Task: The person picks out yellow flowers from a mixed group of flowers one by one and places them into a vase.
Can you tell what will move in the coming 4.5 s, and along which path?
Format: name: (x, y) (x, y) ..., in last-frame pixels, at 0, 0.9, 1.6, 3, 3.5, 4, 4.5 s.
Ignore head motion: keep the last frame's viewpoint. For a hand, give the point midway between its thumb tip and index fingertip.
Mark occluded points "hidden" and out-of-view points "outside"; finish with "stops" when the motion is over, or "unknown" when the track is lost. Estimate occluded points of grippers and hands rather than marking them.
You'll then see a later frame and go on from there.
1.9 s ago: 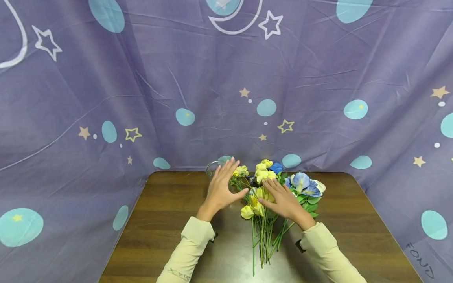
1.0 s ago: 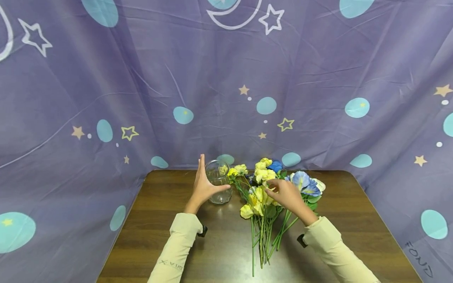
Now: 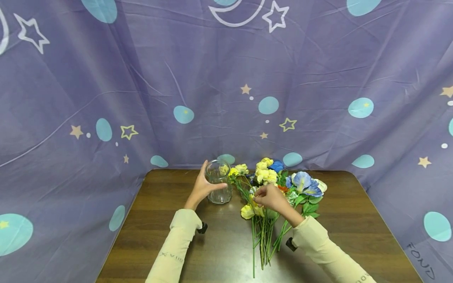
left hand: (211, 171) (215, 172) (217, 174) stops
right hand: (249, 199) (245, 209) (250, 210) (249, 208) (247, 209) stops

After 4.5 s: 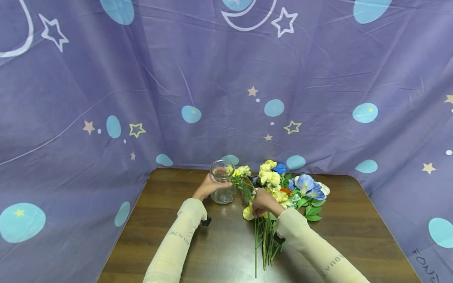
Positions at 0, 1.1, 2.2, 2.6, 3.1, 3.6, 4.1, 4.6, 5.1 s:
yellow carnation: (246, 186) (248, 180) (255, 148) (253, 140) (253, 129) (258, 121) (257, 111) (250, 103) (242, 101)
right hand: (249, 211) (249, 202) (257, 174) (257, 163) (256, 153) (253, 145) (250, 136) (243, 128) (234, 123)

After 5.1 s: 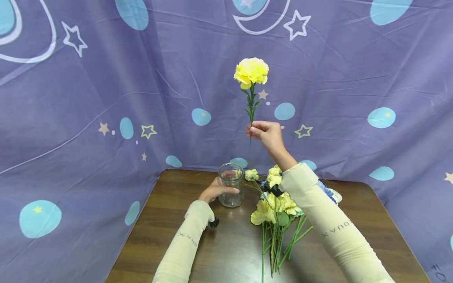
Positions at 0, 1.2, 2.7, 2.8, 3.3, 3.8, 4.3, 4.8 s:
yellow carnation: (252, 105) (231, 121) (222, 145) (222, 146) (221, 148) (221, 149) stops
right hand: (244, 126) (230, 141) (224, 164) (224, 165) (224, 168) (224, 170) stops

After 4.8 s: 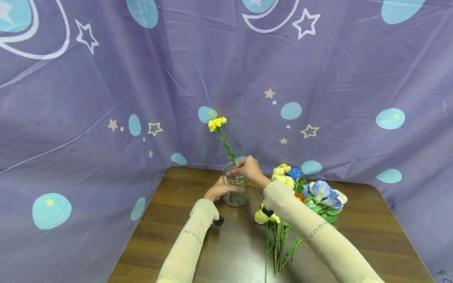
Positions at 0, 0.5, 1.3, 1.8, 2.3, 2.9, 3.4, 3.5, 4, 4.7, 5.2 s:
right hand: (230, 171) (229, 169) (229, 170) (230, 170) (230, 170) (235, 165) (241, 164) (244, 164) (259, 173) (273, 188) (280, 199)

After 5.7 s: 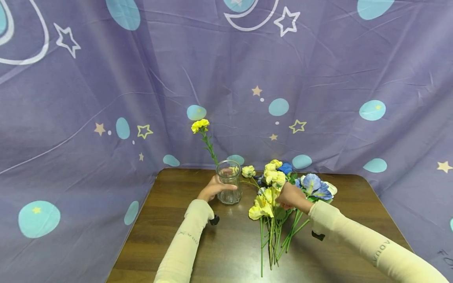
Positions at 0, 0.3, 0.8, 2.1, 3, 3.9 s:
right hand: (275, 204) (274, 207) (271, 207) (268, 212) stops

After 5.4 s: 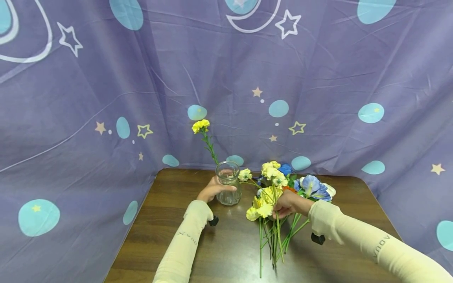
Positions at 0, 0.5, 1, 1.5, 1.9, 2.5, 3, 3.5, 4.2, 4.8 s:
pale yellow multi-bloom flower spray: (273, 182) (273, 178) (274, 168) (276, 158) (276, 154) (279, 148) (280, 141) (281, 136) (282, 126) (282, 116)
right hand: (268, 209) (270, 206) (271, 194) (273, 189) (273, 181) (276, 171) (273, 168) (271, 164) (269, 152) (267, 141)

